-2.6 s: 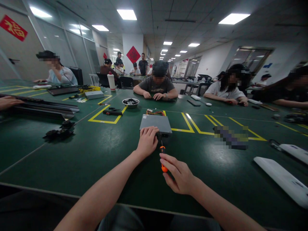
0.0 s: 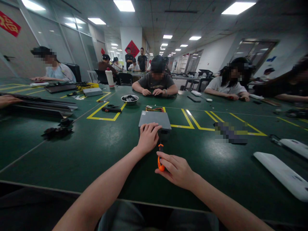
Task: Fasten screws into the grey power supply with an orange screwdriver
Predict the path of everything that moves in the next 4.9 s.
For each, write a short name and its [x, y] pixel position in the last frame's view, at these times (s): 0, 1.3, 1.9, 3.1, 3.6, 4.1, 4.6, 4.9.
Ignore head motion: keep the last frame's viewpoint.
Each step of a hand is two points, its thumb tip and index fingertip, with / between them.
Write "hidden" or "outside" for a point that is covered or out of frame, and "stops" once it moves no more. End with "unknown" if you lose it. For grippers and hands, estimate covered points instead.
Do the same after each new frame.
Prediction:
orange and black screwdriver: [161, 153] [162, 154] [161, 153] [165, 152] [159, 154] [158, 155] [162, 154] [170, 152]
right hand: [159, 173]/[160, 164] [158, 167]/[158, 161] [160, 166]/[155, 163] [162, 164]/[161, 161] [159, 166]/[153, 163] [158, 166]/[153, 163] [161, 165]/[158, 161] [170, 160]/[168, 157]

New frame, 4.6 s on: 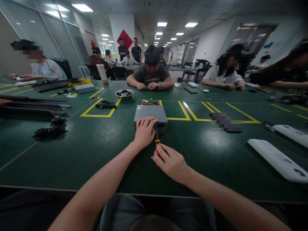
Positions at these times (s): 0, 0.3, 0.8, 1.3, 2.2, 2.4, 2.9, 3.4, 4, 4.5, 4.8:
orange and black screwdriver: [158, 147] [166, 145] [164, 147] [158, 148] stops
right hand: [158, 157]/[155, 155] [166, 153]/[164, 149] [162, 146]/[165, 145] [159, 142]/[153, 144] [159, 143]/[159, 144] [160, 142]/[156, 142] stops

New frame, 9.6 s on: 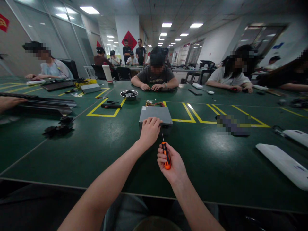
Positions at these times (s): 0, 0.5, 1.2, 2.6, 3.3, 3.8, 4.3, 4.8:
orange and black screwdriver: [166, 150] [173, 151] [174, 150] [175, 150] [172, 149] [179, 147] [175, 146] [176, 147]
right hand: [165, 144]/[162, 145] [173, 145]/[170, 146] [172, 146]/[173, 145] [176, 151]/[174, 147] [175, 152]/[170, 148] [178, 157]/[178, 146] [175, 159]/[171, 154] [177, 166]/[172, 158]

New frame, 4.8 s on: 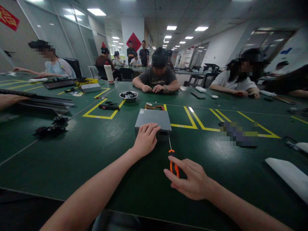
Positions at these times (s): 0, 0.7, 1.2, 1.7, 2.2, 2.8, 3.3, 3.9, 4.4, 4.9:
orange and black screwdriver: [173, 159] [173, 161] [175, 160] [184, 156] [182, 157] [182, 156] [178, 156] [174, 156] [176, 161] [172, 158]
left hand: [155, 135]/[161, 128] [155, 135]/[161, 128] [155, 136]/[161, 128] [157, 138]/[163, 130] [157, 141]/[165, 137] [160, 144]/[167, 136] [157, 143]/[155, 140] [158, 143]/[161, 138] [159, 144]/[165, 137] [159, 143]/[167, 134]
right hand: [173, 183]/[168, 173] [173, 183]/[169, 174] [174, 183]/[173, 171] [183, 170]/[181, 166] [183, 165]/[180, 164] [182, 166]/[179, 164] unknown

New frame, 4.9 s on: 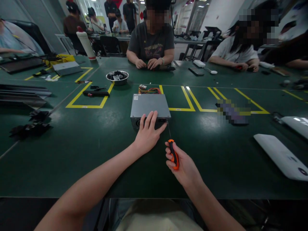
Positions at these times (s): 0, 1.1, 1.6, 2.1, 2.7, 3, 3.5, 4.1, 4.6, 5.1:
right hand: [172, 143]/[169, 143] [174, 141]/[172, 142] [174, 142]/[171, 141] [174, 142]/[169, 142] [175, 142]/[170, 143] [174, 143]/[173, 143] [174, 148]/[174, 142] [175, 162]/[165, 161] [175, 166]/[170, 161] [171, 170]/[169, 162]

